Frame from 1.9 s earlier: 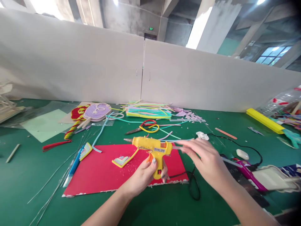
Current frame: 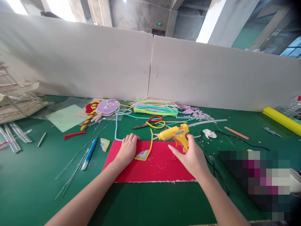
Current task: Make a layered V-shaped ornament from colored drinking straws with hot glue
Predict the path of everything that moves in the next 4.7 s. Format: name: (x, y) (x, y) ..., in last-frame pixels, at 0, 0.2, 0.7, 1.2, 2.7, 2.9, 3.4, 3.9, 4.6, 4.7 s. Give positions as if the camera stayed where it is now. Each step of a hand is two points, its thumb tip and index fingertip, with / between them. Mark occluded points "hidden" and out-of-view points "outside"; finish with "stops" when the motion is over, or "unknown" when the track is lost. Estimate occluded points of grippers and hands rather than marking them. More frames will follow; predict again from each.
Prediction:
yellow hot glue gun: (177, 135) (171, 136) (177, 132) (180, 132) (163, 144) (163, 144) (163, 145) (163, 145) (165, 143) (165, 143)
left hand: (135, 142)/(139, 141) (131, 141)/(135, 141) (138, 145)/(137, 146) (141, 152)/(141, 150) stops
right hand: (172, 146)/(182, 137) (168, 146)/(176, 139) (172, 139)/(179, 136) (175, 139)/(182, 136) (166, 151)/(167, 146) (167, 152)/(167, 145) (167, 152)/(166, 146) (167, 152)/(166, 145) (169, 150)/(169, 145) (169, 150)/(169, 144)

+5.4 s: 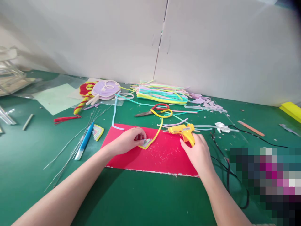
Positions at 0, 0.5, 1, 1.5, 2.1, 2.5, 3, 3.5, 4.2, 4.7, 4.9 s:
right hand: (182, 138)/(188, 134) (182, 138)/(191, 132) (157, 156)/(153, 144) (155, 158)/(151, 144) stops

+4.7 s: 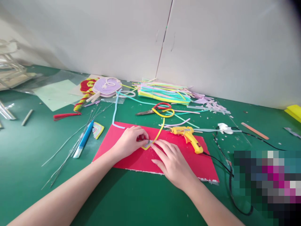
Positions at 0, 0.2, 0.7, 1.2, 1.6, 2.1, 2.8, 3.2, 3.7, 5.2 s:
yellow hot glue gun: (188, 134) (188, 134) (188, 134) (188, 134) (188, 134) (188, 134) (188, 134) (188, 134) (187, 135) (208, 130)
left hand: (147, 140)/(147, 141) (147, 140)/(147, 141) (146, 140)/(147, 141) (147, 141)/(147, 141) (147, 140)/(147, 141) (146, 140)/(147, 141) (147, 138)/(148, 140) (146, 136)/(147, 138) (139, 130)/(143, 127) (138, 130)/(141, 127)
right hand: (155, 160)/(151, 145) (154, 160)/(151, 145) (155, 160)/(152, 146) (155, 160)/(151, 146) (154, 160)/(151, 147) (154, 159)/(152, 143) (162, 152)/(157, 142) (158, 164)/(154, 149) (196, 146)/(199, 141) (158, 132)/(157, 137)

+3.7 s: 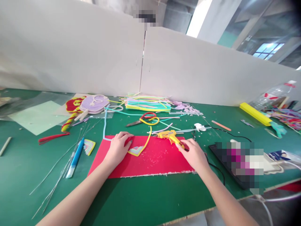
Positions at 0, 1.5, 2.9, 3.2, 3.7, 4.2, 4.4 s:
yellow hot glue gun: (171, 137) (186, 131) stops
layered V-shaped ornament with yellow edge: (136, 151) (136, 151) (139, 150) (139, 150) (140, 146) (139, 143) (138, 144)
left hand: (130, 140)/(133, 137) (129, 140)/(132, 137) (136, 154)/(135, 150) (135, 154)/(135, 151) (138, 153)/(139, 140) (141, 145)/(140, 145) (142, 146)/(140, 148)
right hand: (178, 145)/(181, 140) (146, 138)/(146, 143) (147, 143)/(149, 144) (147, 142)/(149, 144) (150, 139)/(151, 140) (152, 139)/(152, 138) (150, 139)/(151, 140)

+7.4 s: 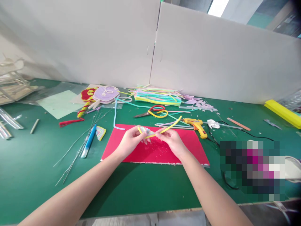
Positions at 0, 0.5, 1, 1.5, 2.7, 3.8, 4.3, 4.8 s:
layered V-shaped ornament with yellow edge: (146, 132) (146, 133) (146, 132) (145, 131) (144, 103) (140, 94) (140, 96) (150, 106)
red and yellow scissors: (154, 112) (154, 112) (154, 112) (154, 112) (154, 111) (178, 114) (174, 124) (172, 125)
left hand: (150, 131)/(148, 136) (150, 132)/(148, 137) (152, 137)/(151, 139) (151, 135)/(150, 135) (150, 102)/(149, 106) (146, 91)/(146, 97) (146, 92)/(146, 99) (156, 104)/(155, 109)
right hand: (156, 135)/(157, 133) (156, 134)/(156, 133) (157, 133)/(157, 133) (155, 134)/(154, 132) (166, 115)/(160, 112) (168, 116)/(172, 121) (174, 129)/(170, 137) (168, 128)/(171, 139)

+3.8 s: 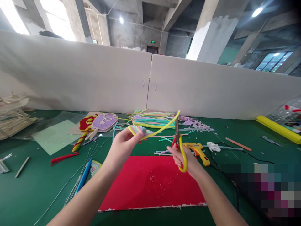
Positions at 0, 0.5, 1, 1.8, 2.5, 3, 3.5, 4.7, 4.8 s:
layered V-shaped ornament with yellow edge: (140, 132) (140, 132) (150, 140) (149, 142) (149, 143) (149, 142) (146, 137) (157, 162) (157, 166)
red and yellow scissors: (178, 144) (176, 160) (173, 162) (172, 162) (171, 162) (171, 163) (176, 156) (157, 140) (157, 140)
left hand: (145, 130)/(145, 133) (145, 129)/(146, 133) (156, 139)/(154, 142) (155, 140)/(154, 146) (153, 141)/(151, 146) (153, 141)/(151, 146) (150, 135)/(149, 138) (157, 161)/(156, 160) (157, 163)/(156, 162)
right hand: (169, 146)/(172, 151) (176, 166)/(173, 173) (170, 165)/(175, 176) (167, 167)/(177, 177) (166, 167)/(176, 176) (171, 166)/(169, 178) (176, 156)/(170, 167) (165, 159)/(162, 161) (165, 162)/(163, 165)

